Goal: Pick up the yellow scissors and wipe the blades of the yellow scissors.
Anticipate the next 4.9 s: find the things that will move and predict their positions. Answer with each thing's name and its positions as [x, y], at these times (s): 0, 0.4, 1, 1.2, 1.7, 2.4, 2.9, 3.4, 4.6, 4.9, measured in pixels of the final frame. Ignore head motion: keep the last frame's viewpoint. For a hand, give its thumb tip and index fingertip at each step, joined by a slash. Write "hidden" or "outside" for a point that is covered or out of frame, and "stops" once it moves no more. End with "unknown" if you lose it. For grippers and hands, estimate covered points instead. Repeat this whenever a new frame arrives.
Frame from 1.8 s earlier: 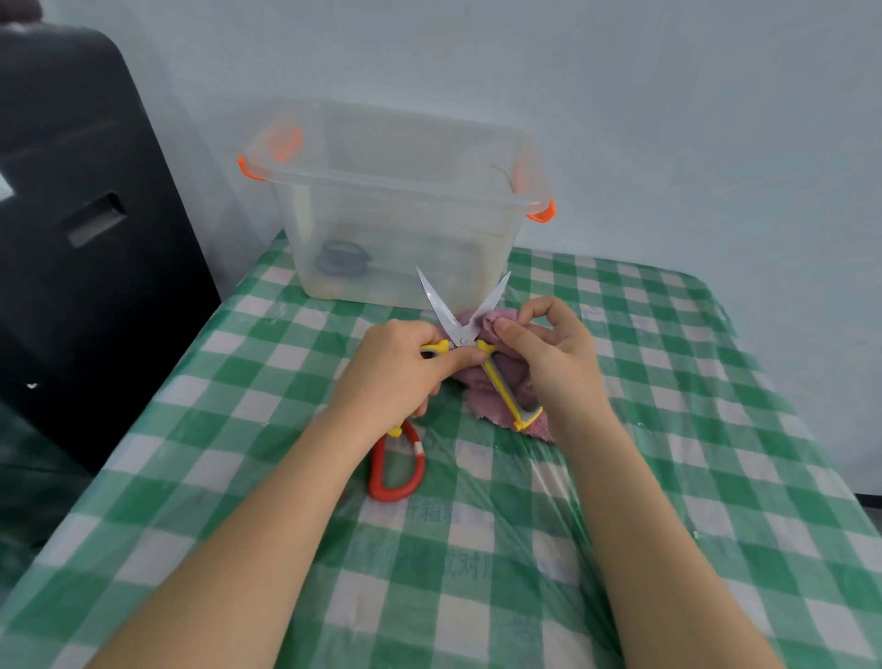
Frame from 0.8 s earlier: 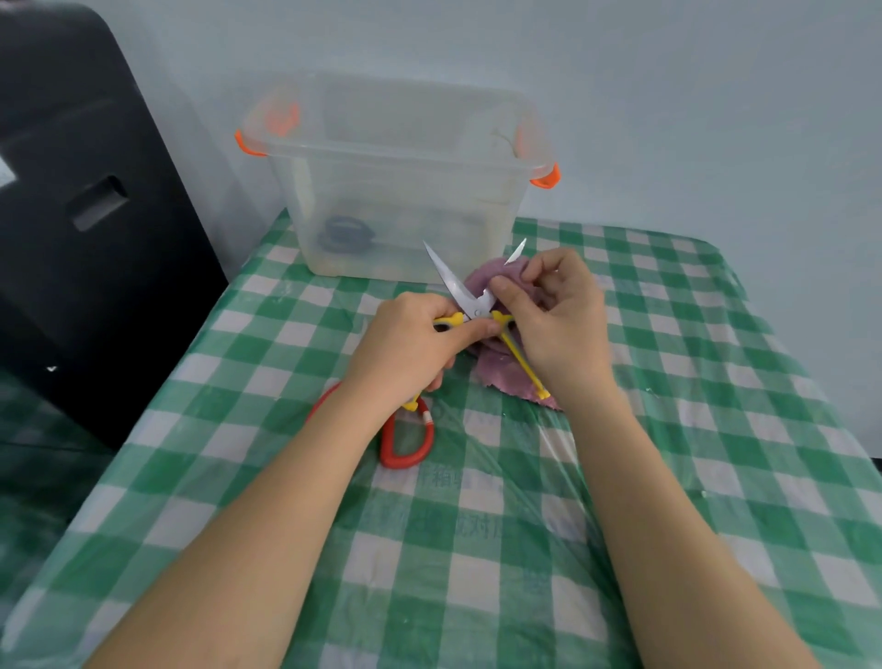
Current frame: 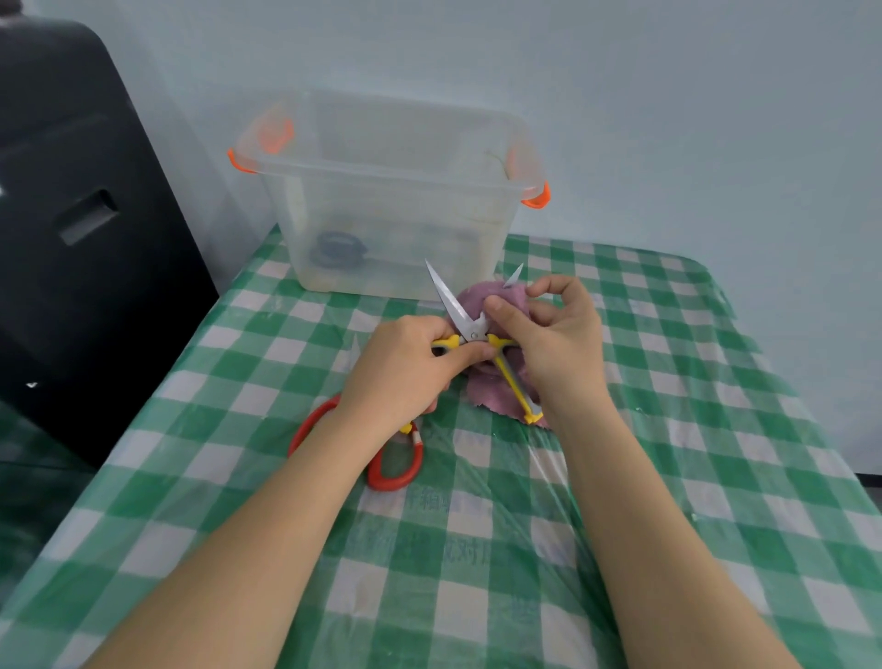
right hand: [493, 301]/[530, 295] [498, 298]/[524, 296] [487, 304]/[526, 290] [498, 292]/[527, 291] [499, 294]/[507, 289] [492, 295]/[509, 287] [536, 279]/[506, 308] [517, 285]/[510, 289] [534, 283]/[512, 281] [509, 291]/[511, 283]

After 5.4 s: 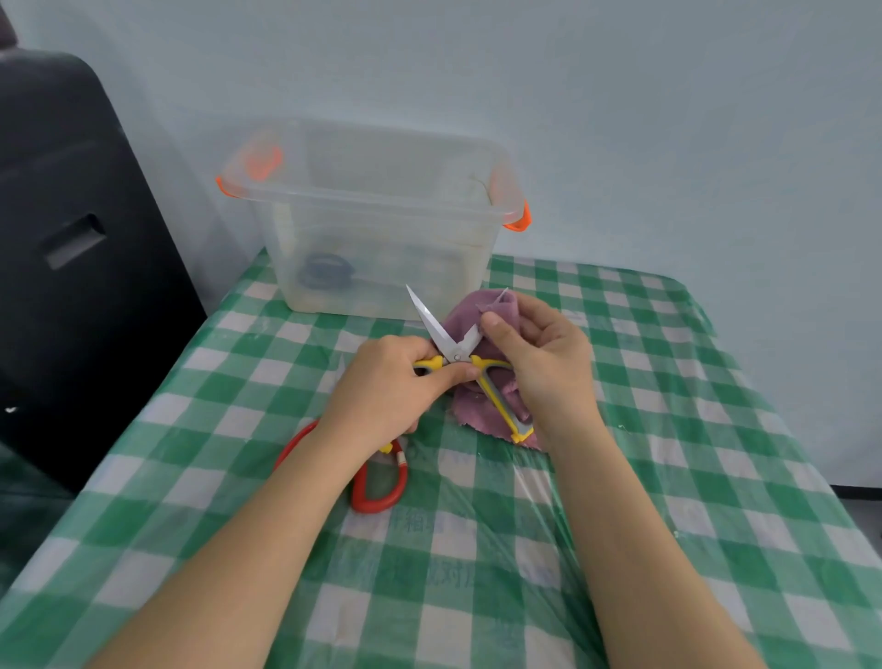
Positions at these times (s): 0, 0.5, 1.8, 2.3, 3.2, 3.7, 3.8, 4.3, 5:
pink cloth: [492, 367] [495, 369] [494, 369] [492, 368] [492, 364] [493, 361] [492, 364] [492, 361] [510, 369]
left hand: [481, 363]/[463, 379] [481, 364]/[451, 386] [481, 366]/[457, 385] [486, 370]/[466, 385] [487, 372]/[473, 383] [485, 371]/[469, 384] [487, 374]/[471, 385] [486, 377]/[467, 386] [474, 349]/[436, 388]
right hand: [489, 315]/[488, 299] [530, 305]/[501, 310] [522, 302]/[489, 313] [513, 303]/[492, 316] [500, 310]/[495, 303] [510, 302]/[495, 297] [499, 311]/[494, 298] [516, 302]/[501, 301] [558, 306]/[539, 286]

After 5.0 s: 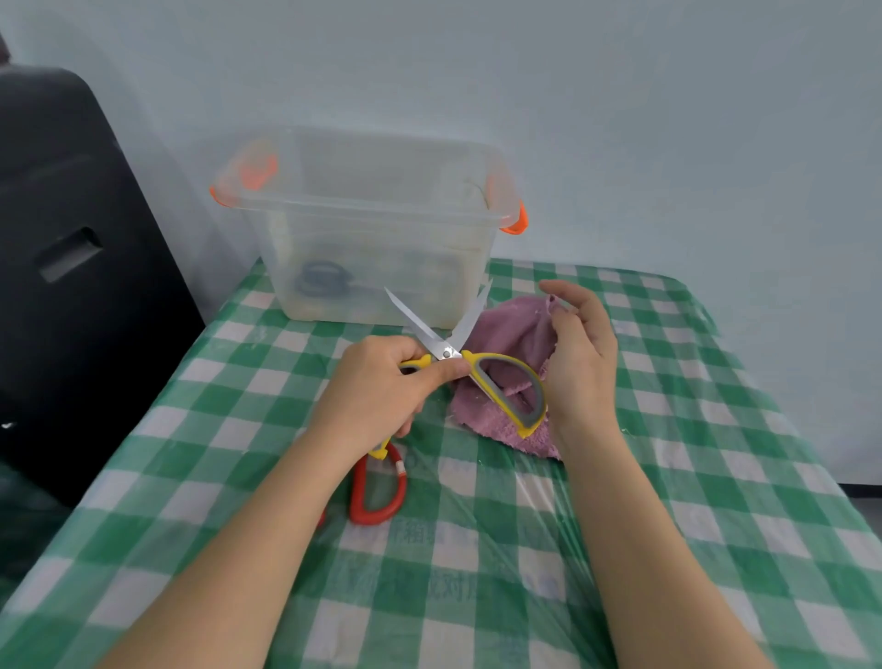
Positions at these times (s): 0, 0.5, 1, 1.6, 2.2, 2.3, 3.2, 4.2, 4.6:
yellow-handled scissors: [446, 355] [446, 352] [452, 358] [440, 356] [427, 342] [425, 337] [429, 345] [436, 356] [443, 357]
pink cloth: [510, 374] [503, 370] [506, 379] [504, 388] [508, 374] [510, 377] [515, 385] [488, 398] [480, 391]
left hand: [472, 355]/[434, 395] [473, 353]/[451, 386] [477, 360]/[456, 389] [462, 359]/[438, 380] [452, 342]/[419, 368] [449, 337]/[402, 371] [450, 345]/[416, 367] [460, 352]/[424, 385] [466, 356]/[435, 378]
right hand: [557, 309]/[537, 289] [529, 325]/[538, 268] [527, 300]/[526, 316] [494, 341]/[514, 328] [512, 266]/[512, 326] [510, 251]/[528, 299] [492, 333]/[492, 293] [456, 341]/[450, 344] [444, 335]/[459, 329]

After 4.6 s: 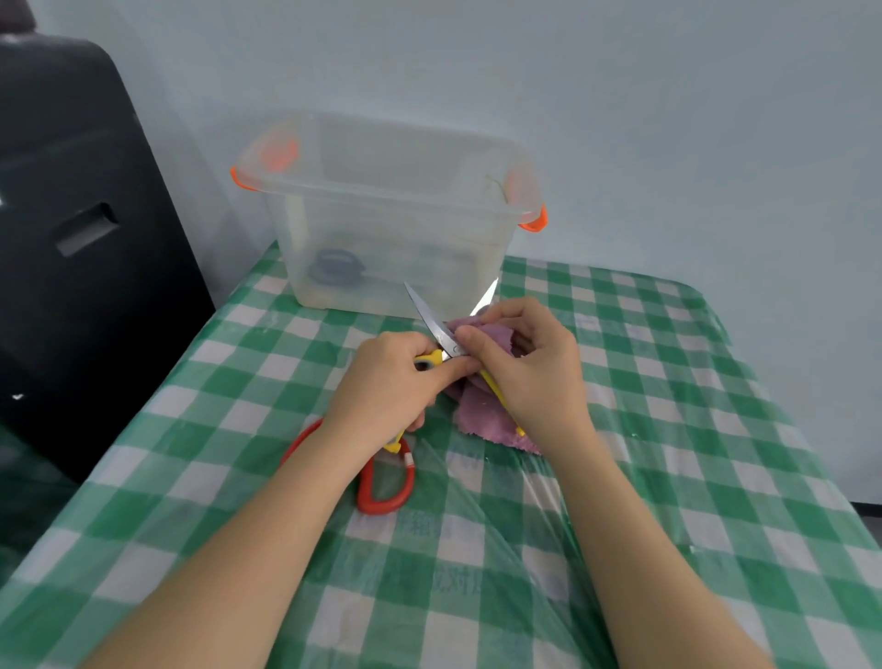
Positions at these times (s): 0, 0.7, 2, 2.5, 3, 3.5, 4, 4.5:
yellow-handled scissors: [458, 352] [455, 355] [452, 356] [454, 357] [456, 352] [475, 364] [455, 348] [468, 356]
pink cloth: [493, 388] [491, 387] [492, 390] [497, 384] [495, 375] [511, 363] [495, 374] [503, 368]
left hand: [481, 352]/[448, 373] [478, 354]/[433, 380] [468, 358]/[446, 374] [479, 357]/[446, 382] [482, 358]/[452, 378] [498, 372]/[478, 372] [478, 351]/[432, 379] [489, 361]/[462, 374]
right hand: [461, 329]/[475, 324] [463, 339]/[465, 341] [466, 350]/[458, 347] [471, 329]/[464, 333] [468, 333]/[496, 315] [540, 285]/[545, 297] [469, 332]/[469, 325] [505, 306]/[518, 311]

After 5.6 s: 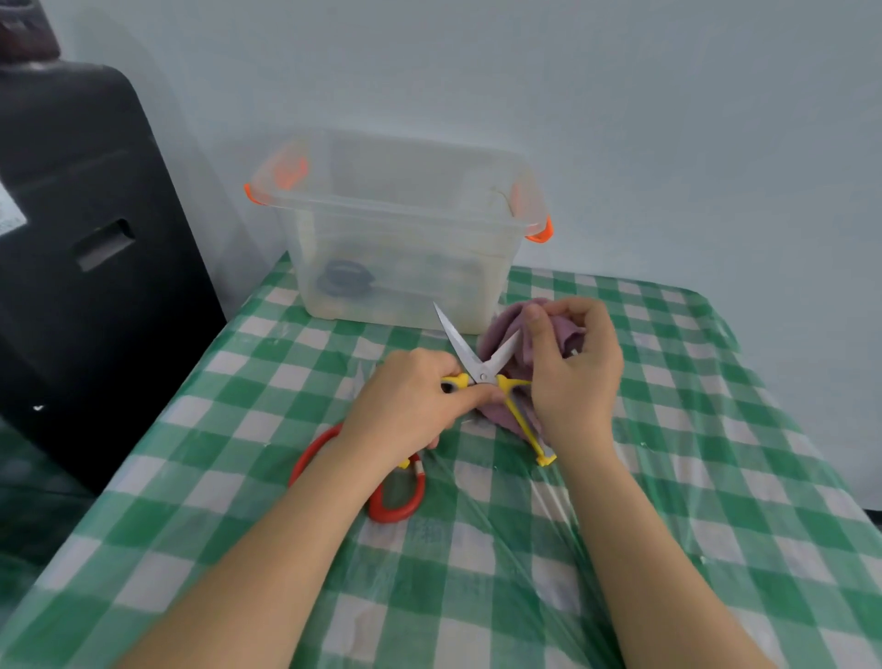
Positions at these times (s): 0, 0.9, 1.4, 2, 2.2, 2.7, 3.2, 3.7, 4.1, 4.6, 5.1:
yellow-handled scissors: [484, 377] [481, 374] [461, 352] [477, 375] [456, 341] [462, 343] [478, 333] [471, 322] [455, 303] [414, 287] [442, 309]
pink cloth: [520, 366] [516, 366] [513, 364] [530, 372] [530, 374] [518, 385] [527, 381] [526, 380] [527, 375] [500, 383] [503, 388]
left hand: [505, 383]/[478, 396] [503, 381]/[473, 387] [484, 356]/[449, 387] [500, 384]/[479, 387] [479, 347]/[432, 381] [490, 348]/[462, 356] [473, 347]/[442, 302] [447, 332]/[451, 317] [450, 317]/[445, 310] [419, 297]/[413, 294] [440, 308]/[433, 307]
right hand: [534, 305]/[544, 311] [517, 317]/[530, 315] [492, 328]/[493, 326] [561, 303]/[564, 306] [544, 306]/[548, 311] [522, 314]/[532, 317] [544, 309]/[549, 316] [539, 306]/[544, 314] [560, 304]/[560, 309] [476, 343]/[494, 328] [482, 348]/[489, 337]

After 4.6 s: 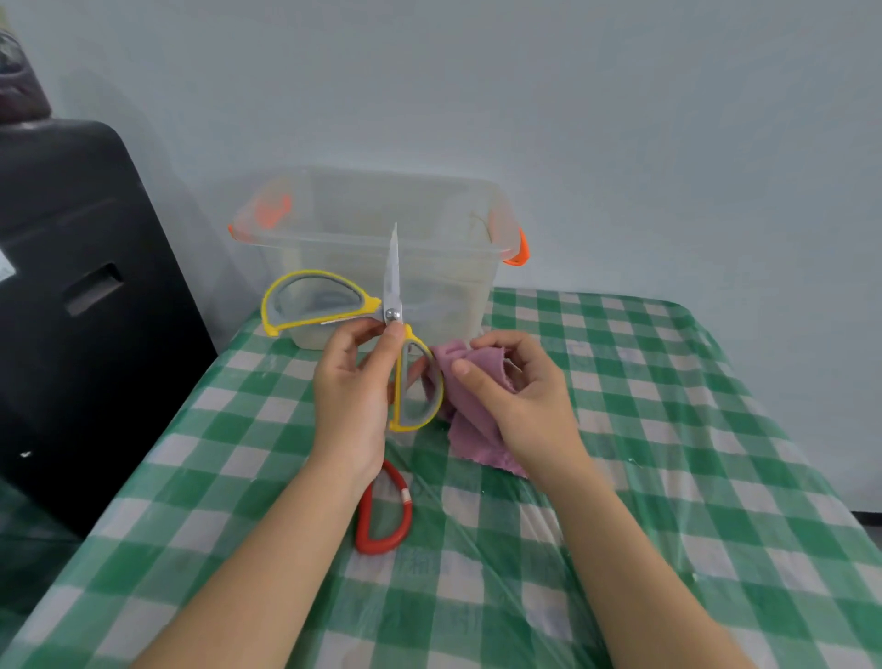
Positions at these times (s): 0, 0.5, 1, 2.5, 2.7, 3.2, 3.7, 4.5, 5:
yellow-handled scissors: [391, 316] [421, 335] [468, 329] [451, 385] [450, 382] [450, 380] [451, 380] [457, 388] [459, 385]
pink cloth: [480, 406] [484, 410] [501, 405] [494, 417] stops
left hand: [397, 325]/[391, 323] [419, 335]/[412, 334] [397, 328]/[421, 323] [471, 389]/[443, 415] [472, 385]/[446, 403] [469, 382]/[439, 408] [472, 385]/[447, 393] [475, 389]/[444, 409] [477, 385]/[440, 411]
right hand: [455, 368]/[471, 352] [462, 372]/[467, 361] [525, 352]/[516, 338] [481, 361]/[491, 360] [493, 358]/[485, 365] [462, 370]/[482, 352] [468, 370]/[470, 367] [458, 364]/[488, 376] [476, 359]/[485, 367]

